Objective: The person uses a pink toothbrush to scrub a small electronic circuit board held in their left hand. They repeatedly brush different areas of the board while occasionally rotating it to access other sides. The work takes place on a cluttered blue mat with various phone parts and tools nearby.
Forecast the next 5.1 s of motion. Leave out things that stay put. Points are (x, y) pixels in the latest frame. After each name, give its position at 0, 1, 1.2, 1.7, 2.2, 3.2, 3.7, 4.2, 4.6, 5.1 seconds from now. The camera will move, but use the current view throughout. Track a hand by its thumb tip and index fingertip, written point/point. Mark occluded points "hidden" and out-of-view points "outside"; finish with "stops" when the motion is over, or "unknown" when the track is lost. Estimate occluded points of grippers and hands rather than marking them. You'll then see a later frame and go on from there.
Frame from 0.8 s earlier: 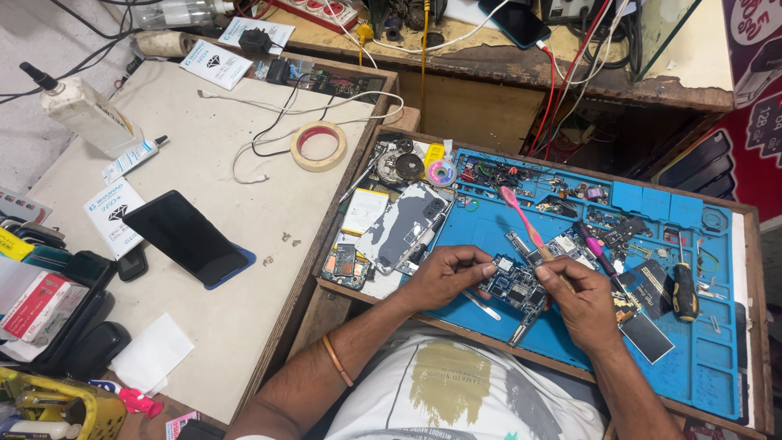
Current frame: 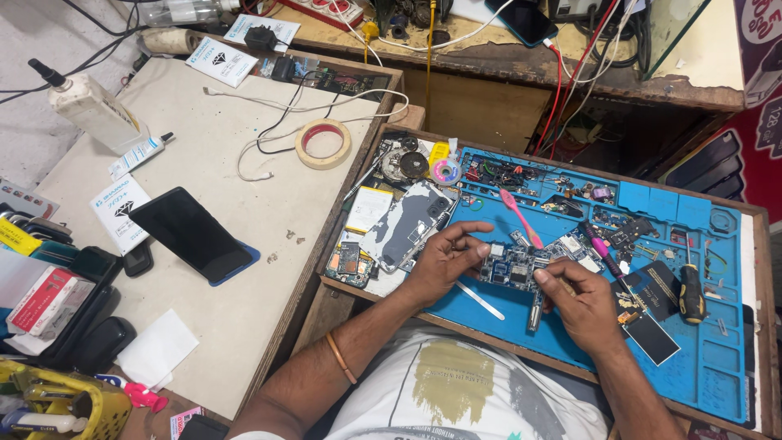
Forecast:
pink toothbrush: (530, 232) (535, 228) (545, 224) (539, 227) (535, 229) (533, 229) (542, 228) (546, 228) (547, 225) (541, 230)
left hand: (483, 252)/(491, 234) (491, 262)/(498, 246) (485, 255)/(498, 247) (489, 261)/(494, 263) (489, 259)/(494, 279) (485, 255)/(491, 267) (493, 270)/(489, 279) stops
right hand: (540, 277)/(536, 279) (541, 276)/(536, 279) (551, 270)/(544, 274) (548, 272)/(542, 275) (547, 274)/(543, 278) (537, 277)/(539, 282) (554, 263)/(542, 276) (534, 275)/(542, 268) (544, 269)/(542, 264) (528, 285)/(537, 265)

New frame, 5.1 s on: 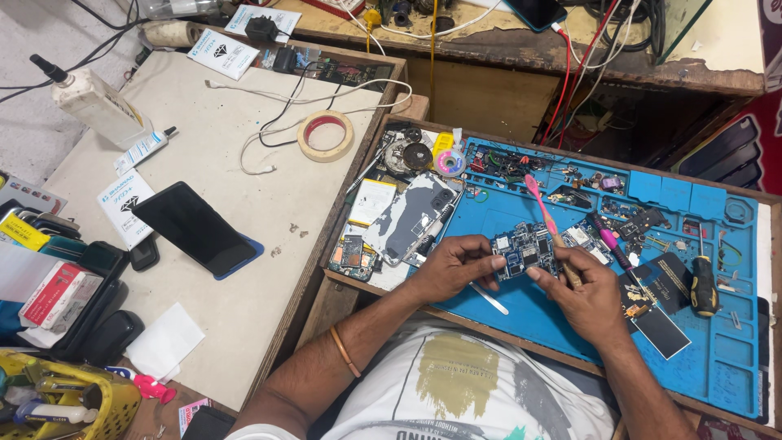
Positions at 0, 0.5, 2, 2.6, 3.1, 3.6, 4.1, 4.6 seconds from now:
blue circuit board: (525, 251) (521, 241) (510, 225) (527, 270) (525, 271) (525, 273) (519, 267) (526, 265)
left hand: (498, 262)/(493, 270) (485, 241)/(499, 248) (474, 231)/(484, 235) (495, 261)/(503, 263) (495, 260)/(503, 263) (496, 260)/(509, 264) (489, 251)/(499, 258) (493, 253)/(503, 265)
right hand: (535, 277)/(544, 256) (544, 267)/(544, 259) (544, 267)/(543, 262) (559, 260)/(550, 268) (551, 269)/(547, 268) (551, 268)/(547, 269) (549, 269)/(543, 274) (561, 260)/(554, 272)

